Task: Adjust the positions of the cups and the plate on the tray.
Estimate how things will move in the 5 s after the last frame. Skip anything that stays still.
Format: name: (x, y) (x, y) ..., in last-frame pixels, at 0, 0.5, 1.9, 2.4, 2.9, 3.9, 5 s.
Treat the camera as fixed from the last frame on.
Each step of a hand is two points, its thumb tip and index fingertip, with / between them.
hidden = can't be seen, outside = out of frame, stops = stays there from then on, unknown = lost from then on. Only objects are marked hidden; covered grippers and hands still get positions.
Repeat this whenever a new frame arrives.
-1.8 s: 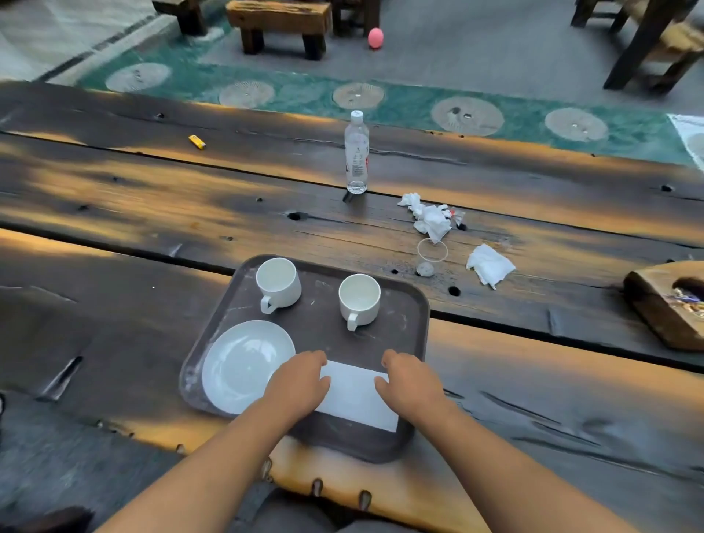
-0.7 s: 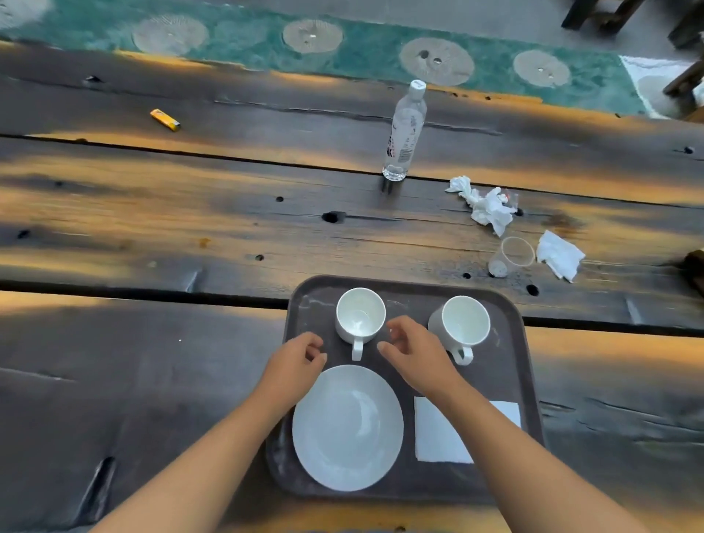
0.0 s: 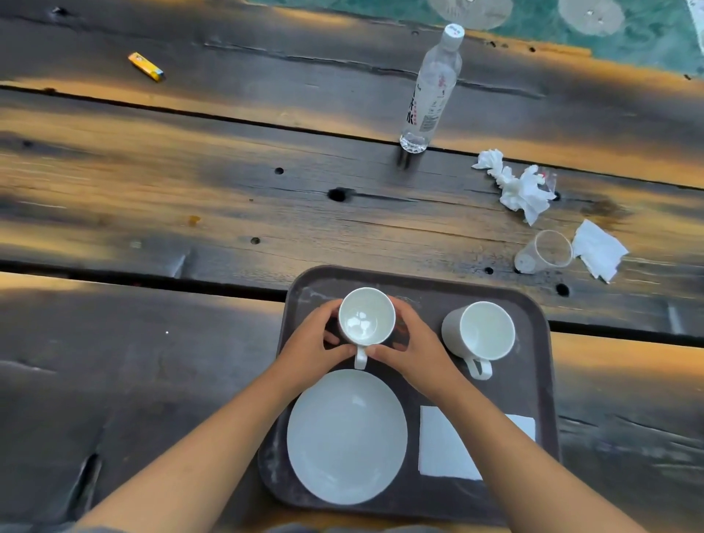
white mug: (366, 319) (363, 314) (356, 305) stops
left hand: (361, 346)/(353, 302) (357, 341)/(348, 297) (348, 332)/(341, 289) (349, 333)/(337, 292) (340, 365)/(339, 350) (474, 365)/(446, 322) (504, 372)/(476, 310)
right hand: (364, 349)/(377, 299) (361, 343)/(371, 293) (353, 333)/(363, 282) (354, 335)/(363, 284) (383, 372)/(397, 328) (502, 369)/(512, 346) (491, 357)/(494, 306)

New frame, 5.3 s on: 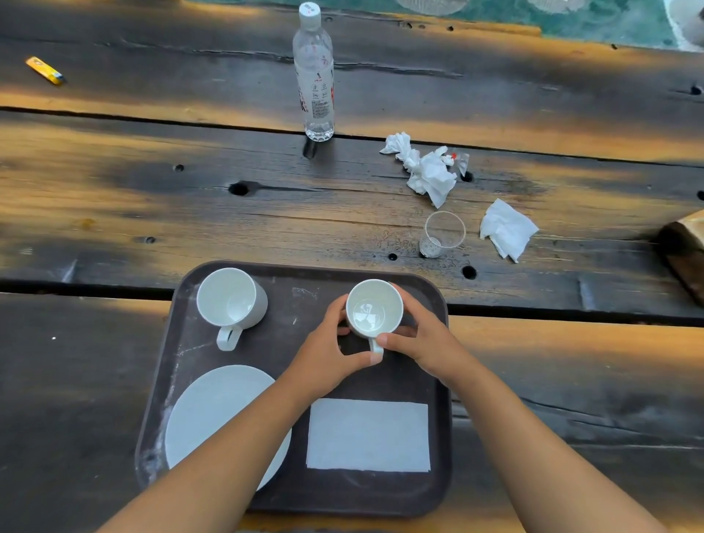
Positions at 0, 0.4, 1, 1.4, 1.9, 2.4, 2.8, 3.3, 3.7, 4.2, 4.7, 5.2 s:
left hand: (384, 355)/(358, 292) (390, 349)/(363, 288) (387, 351)/(366, 290) (388, 352)/(367, 289) (387, 350)/(369, 289) (362, 363)/(340, 305) (349, 383)/(337, 328) (243, 410)/(239, 379) (173, 434)/(170, 395) (169, 428)/(173, 418) (160, 418)/(168, 410) (164, 419)/(169, 415)
right hand: (374, 339)/(379, 287) (381, 336)/(384, 285) (380, 339)/(388, 287) (379, 338)/(387, 287) (380, 337)/(388, 287) (391, 356)/(411, 311) (381, 394)/(398, 346) (314, 425)/(327, 378) (277, 429)/(291, 396) (290, 425)/(297, 435) (283, 422)/(285, 434) (284, 423)/(284, 434)

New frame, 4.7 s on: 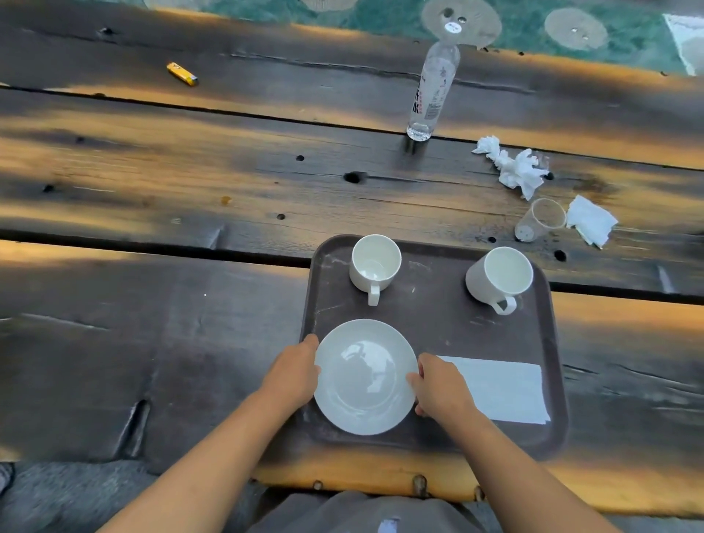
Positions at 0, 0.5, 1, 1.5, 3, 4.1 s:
left hand: (307, 365)/(312, 360) (308, 367)/(312, 364) (310, 365)/(314, 361) (314, 365)/(320, 360) (471, 406)/(463, 385) (503, 435)/(490, 389)
right hand: (417, 373)/(423, 381) (414, 375)/(418, 384) (414, 372)/(420, 380) (415, 371)/(419, 380) (518, 406)/(512, 383) (504, 433)/(509, 383)

